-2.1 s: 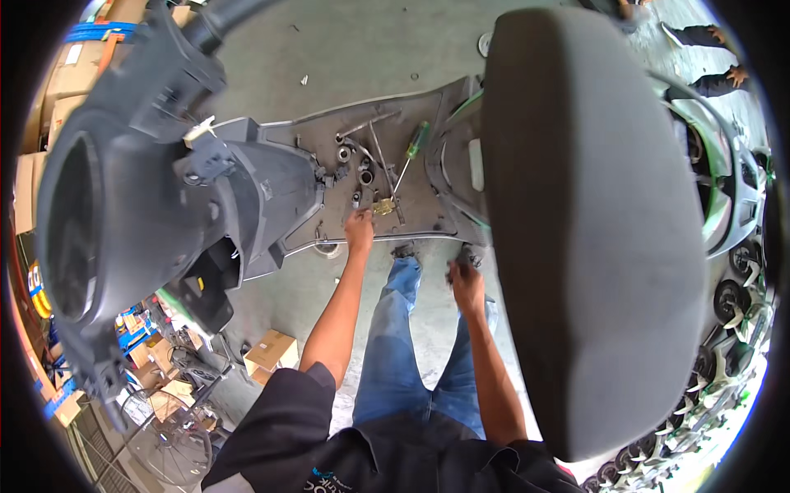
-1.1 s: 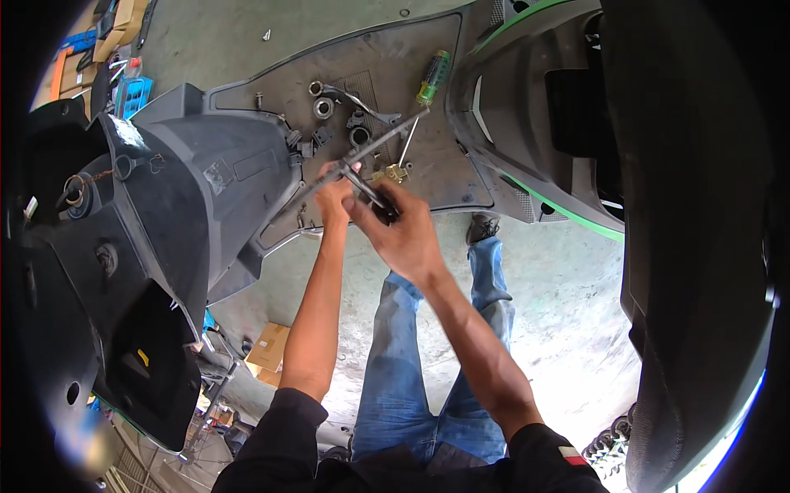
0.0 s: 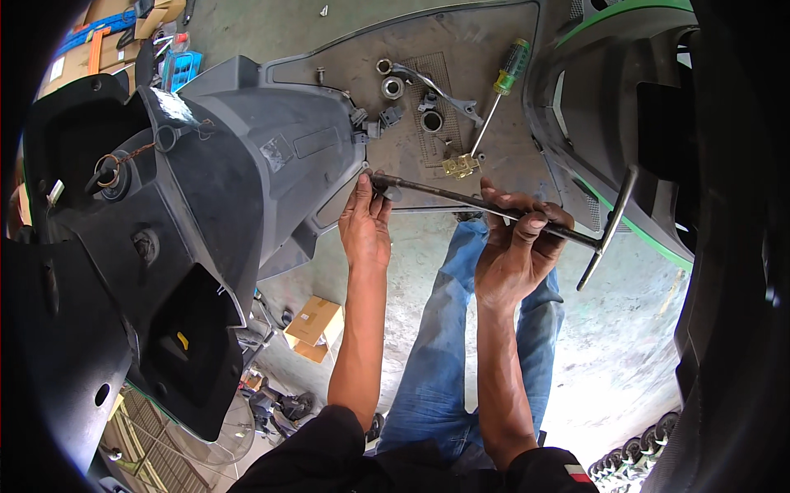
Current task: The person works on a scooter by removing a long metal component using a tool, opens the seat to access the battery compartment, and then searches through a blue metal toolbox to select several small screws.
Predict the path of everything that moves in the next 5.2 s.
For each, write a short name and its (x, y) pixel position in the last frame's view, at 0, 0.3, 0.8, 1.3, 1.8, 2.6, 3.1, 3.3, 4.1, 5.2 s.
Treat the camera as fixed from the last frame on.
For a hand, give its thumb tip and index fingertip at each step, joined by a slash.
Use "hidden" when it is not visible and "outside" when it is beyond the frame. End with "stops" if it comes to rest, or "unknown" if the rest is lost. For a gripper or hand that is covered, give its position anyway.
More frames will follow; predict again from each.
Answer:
metal T-handle socket wrench: (494, 208) (495, 207) (485, 208) (445, 207) (399, 216) (331, 197) (344, 176) (345, 165) (342, 166) (406, 164)
small grey plastic hook: (381, 186) (379, 185) (374, 183) (332, 193) (247, 234) (147, 256) (138, 259) (140, 259) (143, 251) (165, 241)
left hand: (361, 181)/(369, 174) (355, 177)/(364, 171) (350, 177)/(357, 170) (308, 184)/(322, 177) (246, 241)/(243, 197) (158, 264)/(143, 235) (152, 261)/(137, 230) (148, 265)/(138, 227) (145, 252)/(140, 202) (192, 247)/(171, 212)
right hand: (543, 220)/(540, 203) (540, 224)/(544, 207) (512, 217)/(518, 206) (463, 221)/(477, 211) (497, 218)/(491, 213) (449, 157)/(428, 149) (429, 135)/(408, 140) (436, 124)/(401, 112) (484, 142)/(454, 111) (534, 169)/(502, 130)

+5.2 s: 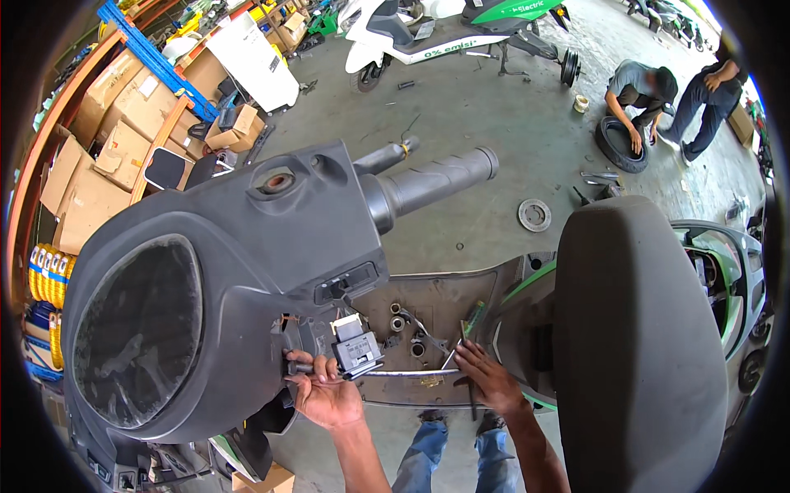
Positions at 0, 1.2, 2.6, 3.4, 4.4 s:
metal T-handle socket wrench: (407, 372) (404, 380) (399, 379) (389, 374) (387, 371)
small grey plastic hook: (294, 367) (288, 371) hidden (278, 372) (282, 371)
left hand: (303, 377)/(286, 354) (299, 377)/(284, 355) (295, 375)/(280, 354) (283, 371)/(278, 356) (286, 373)/(284, 354)
right hand: (470, 379)/(454, 360) (471, 386)/(459, 367) (468, 393)/(463, 372) (455, 367)/(457, 346) (459, 356)/(456, 343)

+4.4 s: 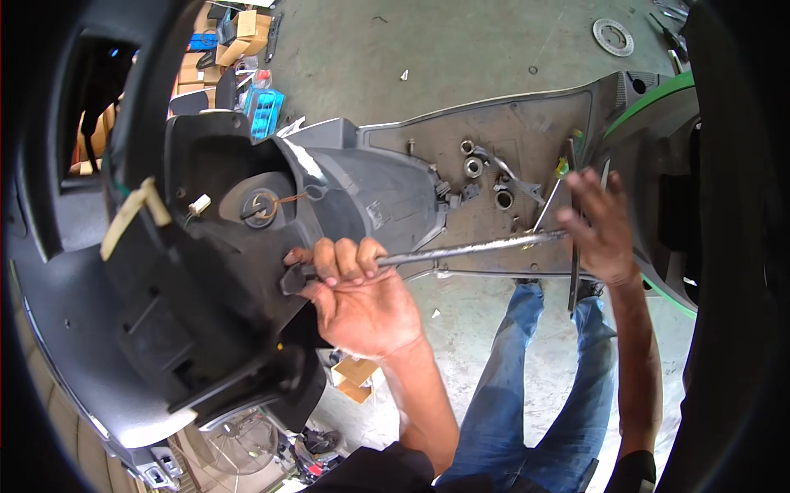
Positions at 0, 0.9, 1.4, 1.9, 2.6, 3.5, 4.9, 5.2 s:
metal T-handle socket wrench: (457, 250) (459, 239) (452, 243) (471, 247) (475, 242) (467, 243) (471, 247) (450, 244)
left hand: (298, 283)/(291, 255) (294, 287)/(285, 256) (287, 287)/(281, 267) (282, 285)/(281, 264) (285, 289)/(283, 262) (339, 275)/(308, 232) (329, 278)/(319, 236) (287, 289)/(288, 253)
right hand: (567, 212)/(564, 192) (571, 172)/(556, 176) (561, 176)/(554, 188) (564, 209)/(563, 225) (558, 167)/(538, 203) (584, 197)/(567, 176) (575, 174)/(550, 214) (553, 162)/(545, 207)

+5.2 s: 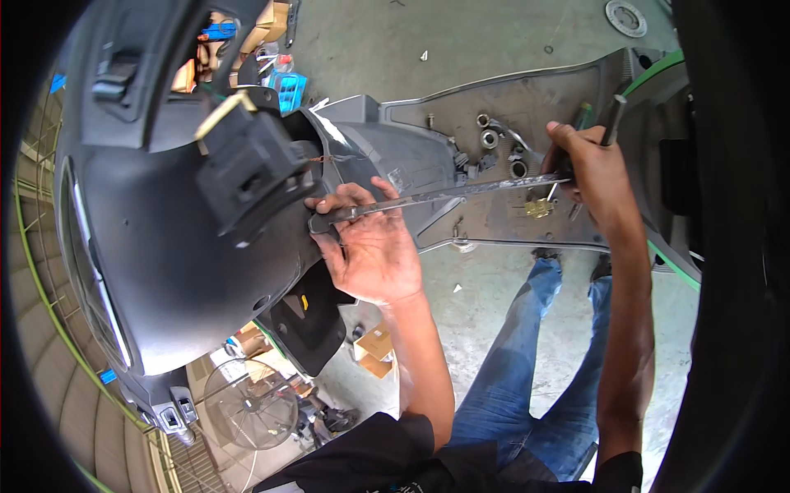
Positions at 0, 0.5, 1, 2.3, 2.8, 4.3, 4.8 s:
metal T-handle socket wrench: (459, 191) (470, 177) (489, 184) (554, 161) stops
small grey plastic hook: (321, 223) (327, 217) (346, 208) hidden hidden hidden hidden
left hand: (313, 233)/(315, 201) (322, 226)/(324, 205) (342, 221)/(343, 190) (493, 279)/(486, 265) (464, 364)/(455, 356) (513, 397)/(513, 382) (557, 415)/(553, 393)
right hand: (554, 122)/(550, 165) (550, 145)/(564, 155) (567, 168)/(570, 185) (621, 282)/(610, 277) (662, 301)/(658, 309) unknown

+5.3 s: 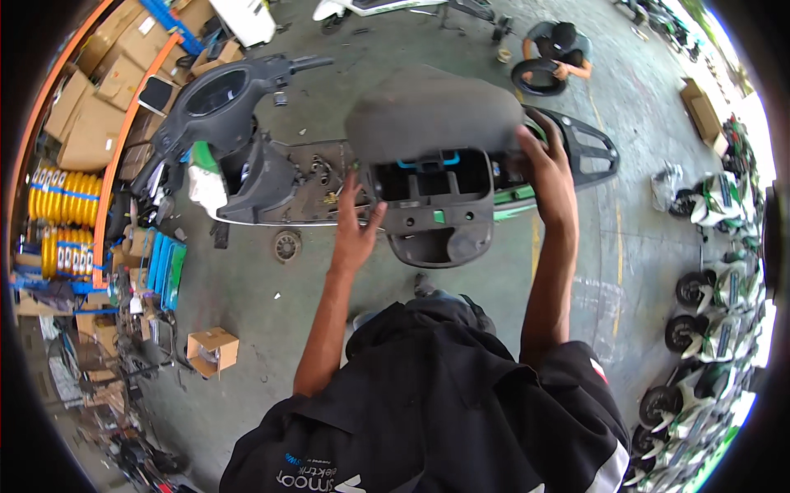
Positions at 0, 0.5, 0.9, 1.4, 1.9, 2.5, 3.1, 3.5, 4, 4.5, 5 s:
dark grey scooter seat: (434, 117) (423, 69) (418, 93) (415, 116) (430, 179) (427, 170) stops
brass latch mechanism: (331, 197) (331, 197) (331, 197) (331, 197) (331, 197) (331, 197) (331, 197) (331, 197) (331, 197) (314, 222) (503, 336)
left hand: (386, 208)/(360, 178) (409, 247)/(386, 211) (405, 243)/(390, 224) (402, 244)/(390, 244) (343, 266)/(339, 270) (357, 228)/(350, 237) (354, 247)/(348, 251) (312, 348)/(309, 340) (293, 386)/(293, 380) (279, 348)/(278, 341) (388, 197)/(391, 187)
right hand: (524, 127)/(527, 116) (511, 74)/(521, 63) (506, 109)/(520, 88) (504, 136)/(520, 115) (491, 241)/(506, 226) (507, 263)/(497, 267) (455, 332)/(452, 343) (454, 300)/(451, 308) (339, 220)/(337, 207) (320, 227)/(328, 221) (500, 331)/(495, 336)

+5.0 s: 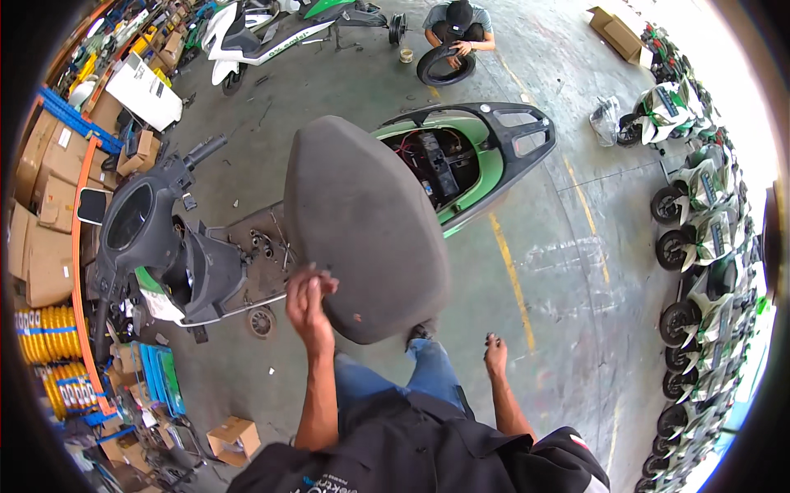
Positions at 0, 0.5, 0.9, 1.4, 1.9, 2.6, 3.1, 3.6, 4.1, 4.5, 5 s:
brass latch mechanism: (492, 340) (560, 299) (561, 291) (570, 235) (573, 223) (567, 207) (565, 185) (562, 146) (507, 104) (473, 118) (464, 129)
thin cable with metal tip: hidden hidden hidden hidden hidden hidden (400, 163) (411, 165) (410, 168) (417, 165) (420, 164)
left hand: (312, 282)/(313, 268) (412, 161)/(414, 160) (390, 170)/(394, 175) (400, 166)/(410, 165) (398, 175)/(404, 176) (410, 183)/(413, 181) (395, 164)/(387, 161) (412, 171)/(415, 170) (412, 170)/(410, 170) (415, 160)/(421, 166) (419, 160)/(421, 166)
right hand: (488, 335)/(485, 341) (566, 292)/(554, 295) (566, 282)/(556, 291) (570, 228)/(563, 241) (571, 216)/(566, 229) (565, 201)/(560, 213) (563, 177)/(559, 189) (562, 136)/(556, 145) (512, 104)/(501, 109) (481, 113)/(461, 126) (475, 129)/(458, 132)

